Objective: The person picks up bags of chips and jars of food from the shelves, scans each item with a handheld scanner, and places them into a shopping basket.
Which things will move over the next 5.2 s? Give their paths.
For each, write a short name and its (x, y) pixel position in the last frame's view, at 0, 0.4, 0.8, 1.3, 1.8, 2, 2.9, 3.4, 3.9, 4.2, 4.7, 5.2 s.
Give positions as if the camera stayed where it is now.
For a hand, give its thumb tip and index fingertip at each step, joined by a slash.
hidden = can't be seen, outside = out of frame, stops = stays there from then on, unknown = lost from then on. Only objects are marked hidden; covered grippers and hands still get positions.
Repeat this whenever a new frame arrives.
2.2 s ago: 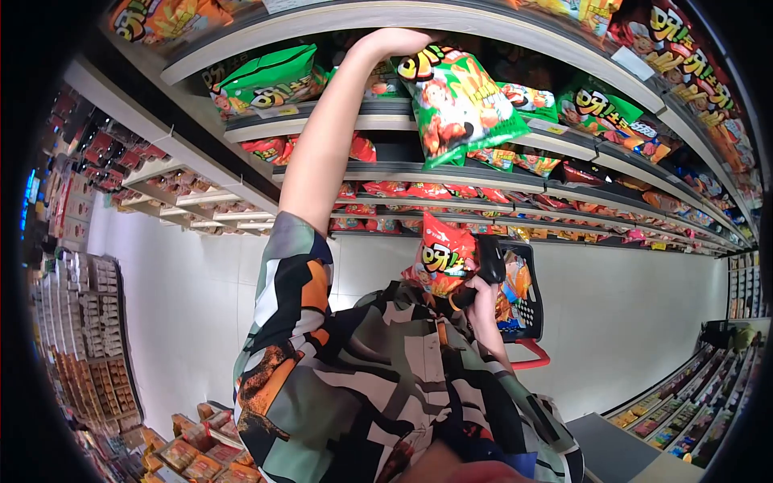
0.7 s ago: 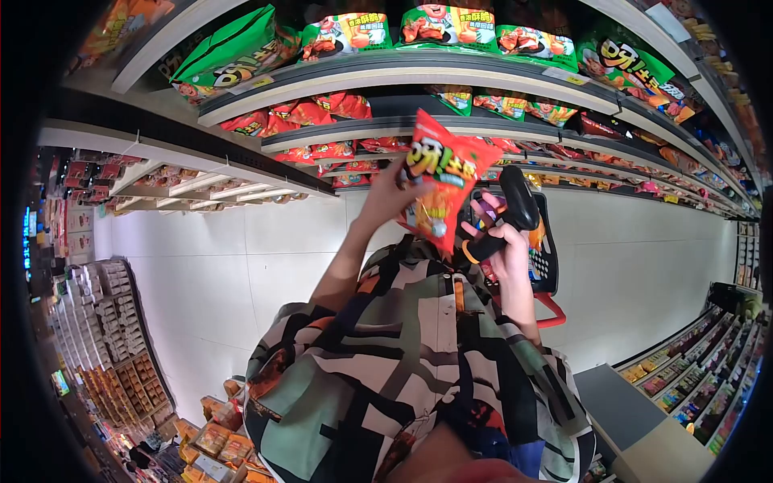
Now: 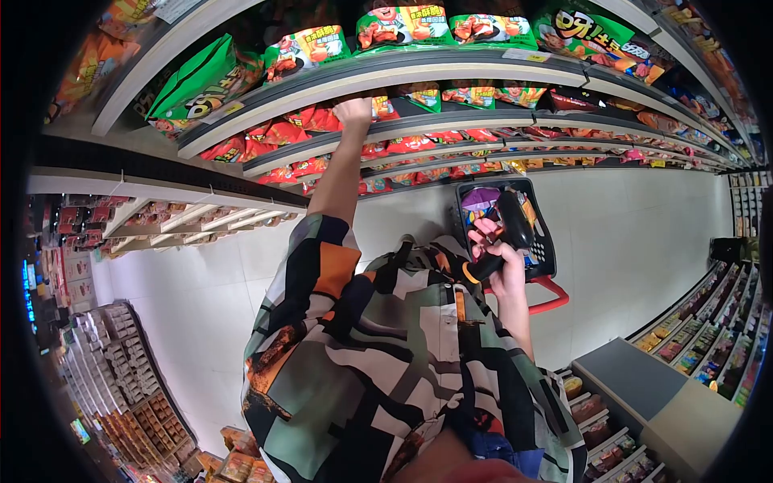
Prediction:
black handheld barcode scanner: (512, 222) (492, 231) (442, 216) (447, 245) (490, 219) (548, 217) (677, 201) (686, 216) (686, 218) (685, 215) (690, 240) (664, 248)
black shopping basket with red handle: (507, 232) (507, 232) (507, 232) (514, 233) (545, 225) (571, 220) (636, 224) (646, 218) (633, 208) (640, 203) (634, 195) (634, 195)
dark red chip bag: hidden hidden (499, 238) (500, 239) (530, 229) (558, 224) (634, 220) (649, 216) (641, 211) (656, 203) (667, 195) (614, 208)
orange chip bag: (527, 211) (527, 211) (527, 211) (525, 215) (557, 232) (575, 238) (628, 244) (644, 227) (627, 197) (627, 188) (619, 185) (619, 185)
blue ridged chip bag: hidden hidden hidden (519, 264) hidden hidden hidden hidden (622, 234) (633, 223) (633, 213) (633, 213)
pink chip bag: hidden hidden (487, 259) (485, 257) (505, 225) (534, 209) (609, 206) (620, 212) (610, 225) stops
left hand: (367, 83)/(350, 78) (447, 264)/(460, 220) (449, 264)/(449, 251) (451, 280)/(452, 268) (501, 257)/(502, 245) (555, 250)/(554, 239) (676, 220)/(679, 211) (688, 234)/(689, 223) (688, 227)/(688, 222) (688, 232)/(688, 225) (668, 220)/(664, 216) (609, 212)/(598, 206)
right hand: (492, 249)/(488, 221) (470, 246)/(472, 236) (512, 278)/(517, 245) (524, 315)/(527, 313) (514, 265)/(521, 269) (536, 233)/(541, 238) (623, 215)/(623, 219) (641, 235)/(642, 238) (650, 258)/(651, 259) (665, 250)/(662, 238) (684, 232)/(683, 231) (659, 243)/(656, 240)

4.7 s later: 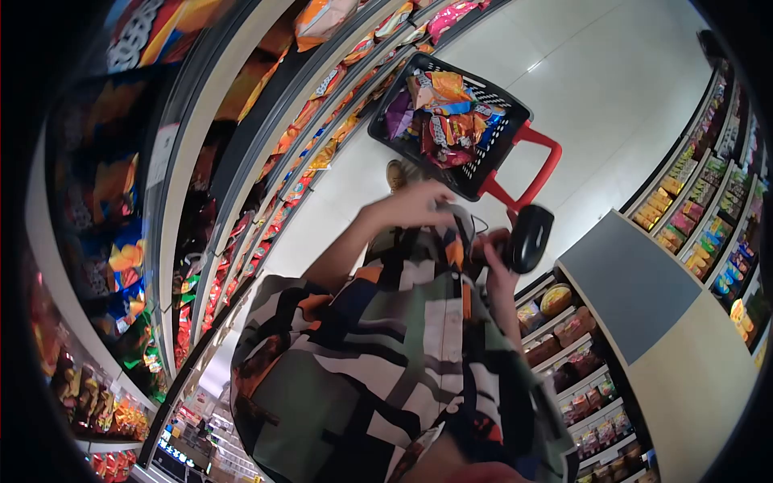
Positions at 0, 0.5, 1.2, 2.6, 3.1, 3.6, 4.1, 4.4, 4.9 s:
black handheld barcode scanner: (528, 238) (486, 243) (478, 179) (449, 221) (459, 231) (443, 234) (428, 223) (386, 212) (350, 224)
dark red chip bag: (451, 133) (448, 132) (468, 149) (401, 206) (412, 207) (394, 211) (379, 209) (334, 220) (214, 212)
orange chip bag: (440, 92) (440, 92) (440, 92) (259, 130) (261, 85) (259, 91) (267, 86) stops
left hand: (448, 214)/(450, 195) (444, 140)/(428, 138) (454, 169)/(452, 156) (207, 126)/(213, 118) (224, 79)/(211, 79) (270, 96)/(237, 114) (263, 158)/(252, 147) (337, 267)/(303, 233) (200, 216)/(195, 213)
right hand: (483, 246)/(508, 215) (457, 250)/(461, 234) (471, 201)/(474, 169) (442, 251)/(444, 219) (449, 262)/(461, 211) (434, 269)/(436, 210) (418, 260)/(411, 217) (389, 255)/(369, 217) (360, 268)/(331, 221)

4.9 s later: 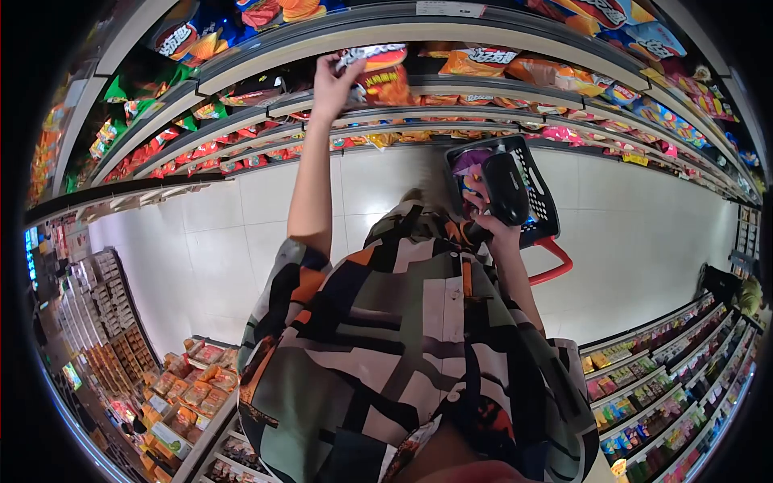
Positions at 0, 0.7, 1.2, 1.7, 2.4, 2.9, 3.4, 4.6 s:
black handheld barcode scanner: (505, 188) (553, 260) (533, 289) (502, 299) (555, 287) (562, 216) (535, 246) (608, 309)
dark red chip bag: (374, 76) (346, 69) stops
blue ridged chip bag: (522, 215) (522, 215) (522, 215) (518, 216) (542, 236) (516, 189) (530, 196) outside
left hand: (364, 64)/(349, 59) (326, 67)/(311, 65) (479, 190)/(479, 186) (510, 215)/(505, 220) (517, 241)/(510, 235) (490, 235)/(492, 214) (499, 234)/(493, 165) outside
right hand: (479, 221)/(486, 175) (524, 270)/(537, 245) (509, 286)/(519, 270) (488, 286)/(490, 280) (532, 284)/(544, 270) (538, 236)/(545, 204) (508, 255)/(530, 221) (587, 302)/(599, 286)

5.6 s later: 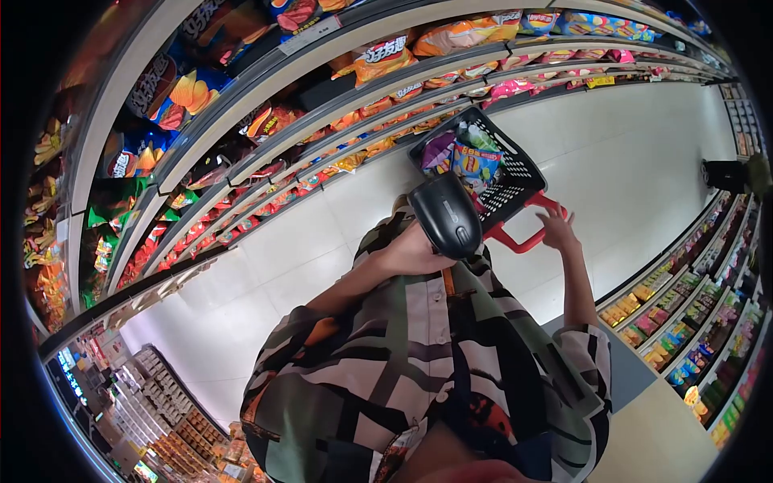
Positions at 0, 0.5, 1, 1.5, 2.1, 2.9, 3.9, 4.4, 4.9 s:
black handheld barcode scanner: (446, 215) (429, 233) (419, 222) (489, 206) (634, 170) (688, 119) (705, 126) (700, 136) (708, 165)
black shopping basket with red handle: (481, 169) (480, 170) (502, 184) (542, 186) (596, 172) (641, 147) (633, 127) (625, 130) (625, 130)
pink chip bag: hidden hidden (469, 188) (517, 166) (576, 154) (627, 138) (632, 140) (644, 138) (644, 138)
left hand: (460, 258)/(468, 238) (429, 276)/(445, 253) (426, 262)/(437, 249) (483, 262)/(489, 249) (633, 210)/(636, 204) (693, 142)/(693, 137) (713, 153)/(712, 141) (706, 152)/(703, 144) (686, 148)/(682, 142)
right hand: (550, 236)/(538, 216) (524, 254)/(532, 239) (475, 246)/(494, 242) (511, 189)/(518, 201) (589, 171)/(593, 176) (648, 161)/(650, 164) (674, 175)/(674, 169) (703, 155)/(697, 132) (701, 156)/(698, 152)

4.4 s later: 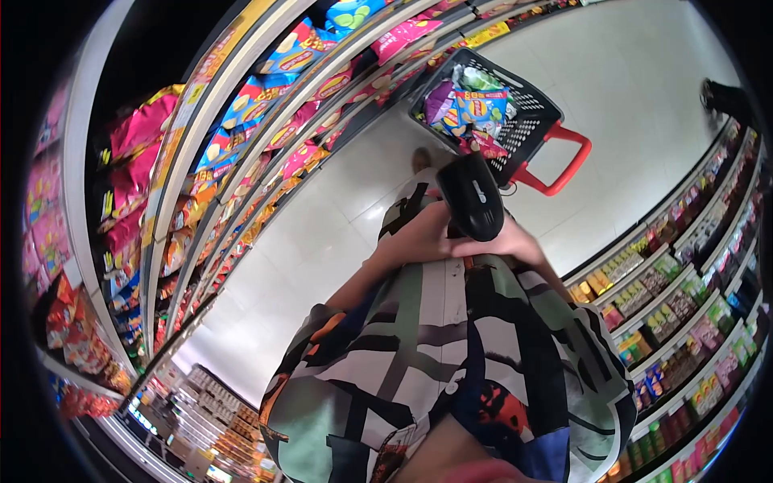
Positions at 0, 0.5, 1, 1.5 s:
black handheld barcode scanner: (471, 196) (544, 229) (522, 225) (538, 195)
pink chip bag: (486, 145) (486, 145) (490, 145) (499, 130)
left hand: (472, 244)/(477, 214) (472, 204)/(482, 181) (482, 137)/(480, 127) (490, 134)/(485, 135)
right hand: (458, 254)/(448, 197) (507, 221)/(510, 206) (495, 217)/(501, 202) (519, 192)/(522, 183)

